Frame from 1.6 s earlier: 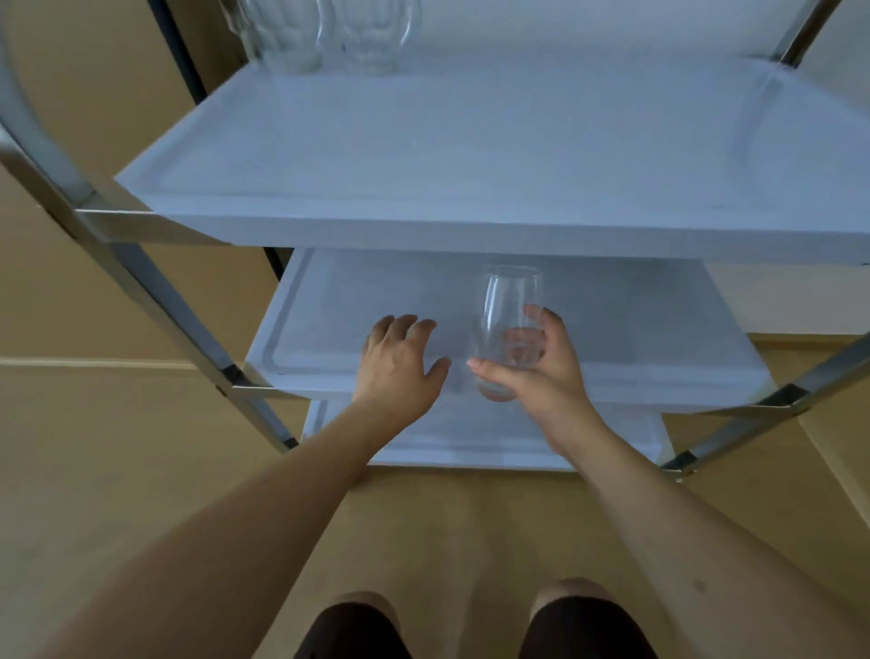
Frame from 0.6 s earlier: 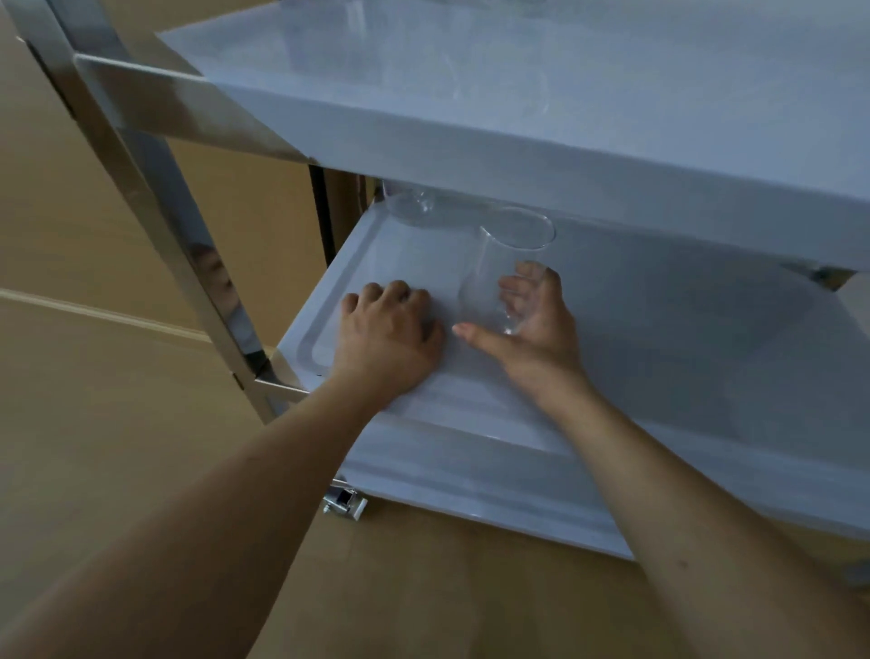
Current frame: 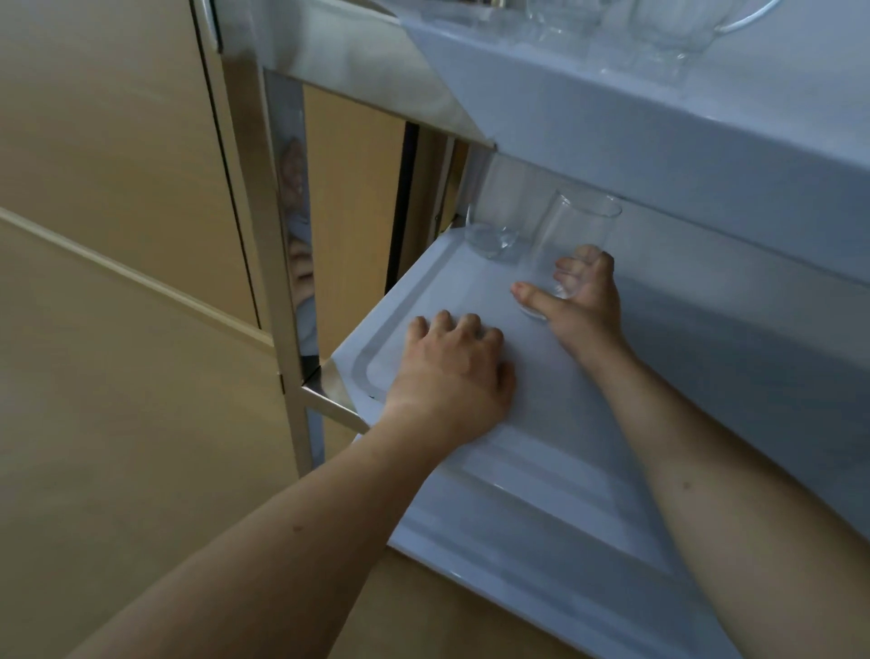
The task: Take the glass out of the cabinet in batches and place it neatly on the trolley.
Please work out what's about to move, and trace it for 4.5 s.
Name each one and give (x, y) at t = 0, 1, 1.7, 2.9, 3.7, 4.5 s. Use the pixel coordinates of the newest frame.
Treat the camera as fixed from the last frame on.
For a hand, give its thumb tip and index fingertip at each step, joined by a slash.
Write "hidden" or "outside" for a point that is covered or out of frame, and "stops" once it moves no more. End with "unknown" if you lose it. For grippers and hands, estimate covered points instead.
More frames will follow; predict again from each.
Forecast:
tall clear glass tumbler: (568, 254) (561, 222) (558, 242) hidden hidden hidden
right hand: (511, 285)/(568, 254) (517, 244)/(572, 225) (557, 384)/(597, 339) unknown

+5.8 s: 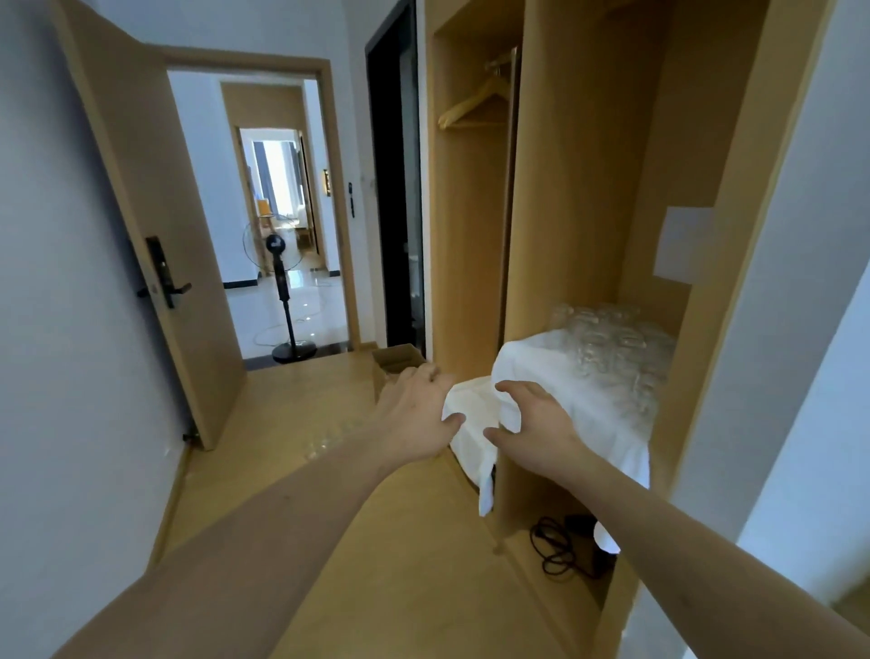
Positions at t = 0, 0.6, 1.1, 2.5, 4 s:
left hand: (462, 413)/(452, 378) (427, 359)/(428, 332) (460, 327)/(461, 307) (566, 294)/(580, 280) (688, 317)/(704, 310)
right hand: (484, 424)/(497, 382) (447, 380)/(466, 349) (473, 338)/(489, 315) (574, 305)/(599, 292) (707, 343)/(729, 341)

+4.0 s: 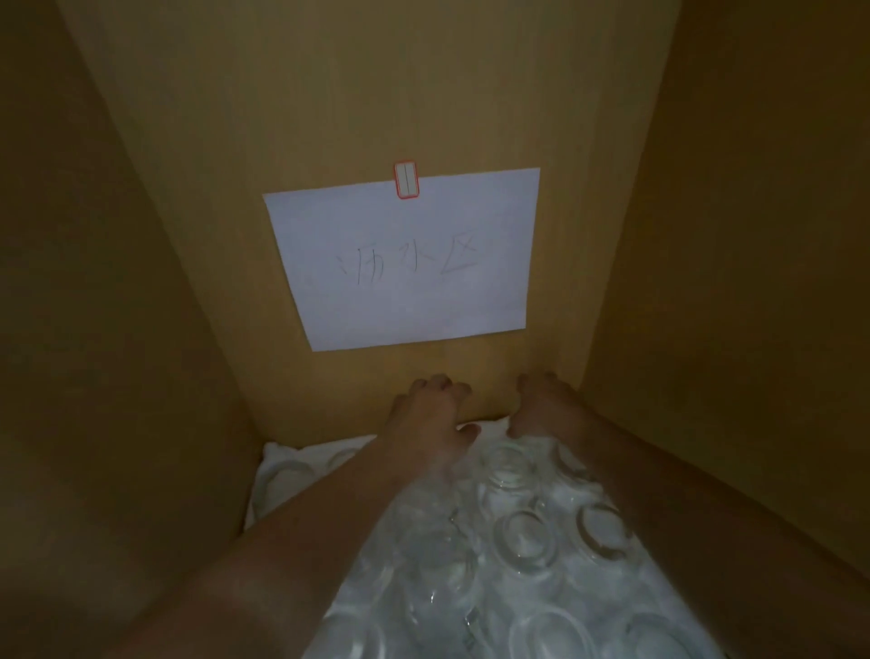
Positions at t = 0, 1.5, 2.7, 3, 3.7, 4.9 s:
clear glass mug with handle: hidden (347, 357) (393, 286) (423, 303) (535, 569) hidden
clear glass mug with handle: (285, 489) hidden (266, 345) (282, 321) (286, 442) hidden
left hand: (478, 423)/(469, 384) (297, 486)/(295, 452) (273, 314)/(229, 328) (251, 318)/(286, 316) (226, 386)/(321, 421) unknown
right hand: (510, 435)/(520, 408) (378, 362)/(369, 343) (419, 278)/(403, 285) (445, 289)/(422, 292) (599, 454)/(501, 460) unknown

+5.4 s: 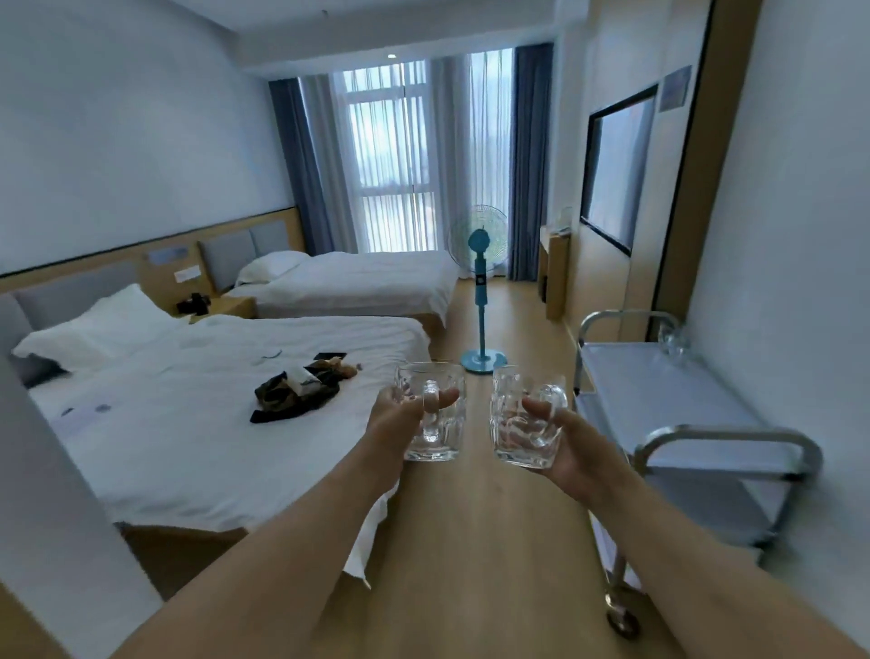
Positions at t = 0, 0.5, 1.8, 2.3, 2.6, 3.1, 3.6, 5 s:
clear glass mug with handle: (526, 417) (589, 366) (561, 299) (594, 305) (614, 300) (635, 319) (679, 358) (703, 384)
clear glass mug with handle: (431, 412) (519, 352) (524, 295) (563, 294) (589, 285) (615, 301) (660, 334) (689, 370)
left hand: (464, 392)/(435, 386) (544, 340)/(521, 332) (540, 282)/(525, 288) (576, 285)/(567, 289) (601, 276)/(601, 278) (621, 300)/(624, 294) (663, 332)/(669, 325) (675, 372)/(691, 356)
right hand: (518, 413)/(504, 400) (579, 351)/(574, 356) (554, 290)/(554, 298) (588, 297)/(593, 306) (610, 294)/(622, 307) (637, 320)/(645, 329) (678, 357)/(680, 365) (675, 389)/(715, 383)

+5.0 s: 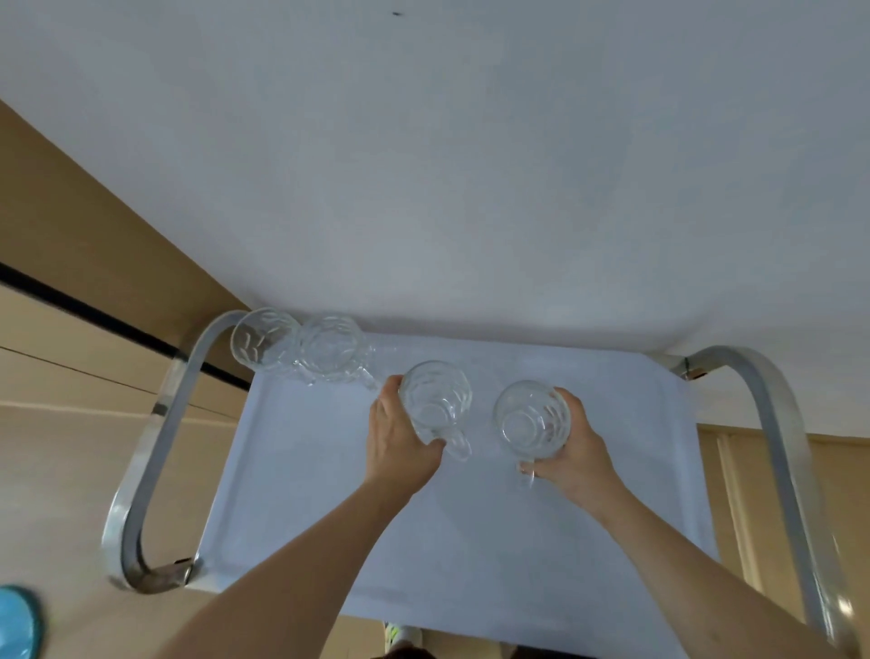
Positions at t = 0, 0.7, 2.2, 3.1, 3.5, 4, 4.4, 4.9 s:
clear glass mug with handle: (531, 421) (507, 395) (460, 366) (425, 407) (425, 407) hidden hidden hidden
clear glass mug with handle: (436, 399) (417, 373) (399, 358) (399, 358) hidden hidden hidden hidden
left hand: (448, 438)/(405, 380) (416, 401)/(412, 325) (409, 383)/(387, 305) (366, 337)/(354, 245) (527, 406)/(556, 255) unknown
right hand: (514, 474)/(537, 398) (485, 435)/(519, 376) (448, 406)/(478, 337) (434, 394)/(507, 286) (555, 478)/(706, 351) unknown

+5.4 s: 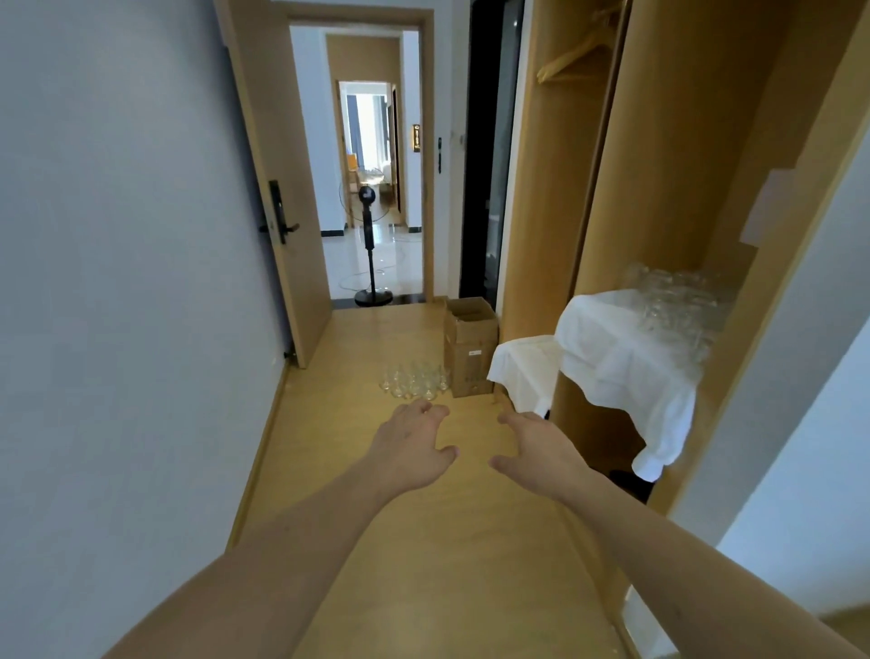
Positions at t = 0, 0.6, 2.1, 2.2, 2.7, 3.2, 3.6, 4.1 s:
left hand: (458, 446)/(443, 406) (430, 399)/(423, 371) (573, 292)/(581, 280) (580, 288)/(589, 276) (590, 278)/(602, 268) (627, 271)/(637, 263) (669, 261)/(676, 255) (705, 269)/(709, 266)
right hand: (487, 453)/(498, 410) (452, 411)/(465, 380) (583, 309)/(603, 300) (589, 303)/(611, 295) (597, 290)/(620, 285) (640, 277)/(665, 270) (683, 273)/(708, 268) (697, 289)/(721, 286)

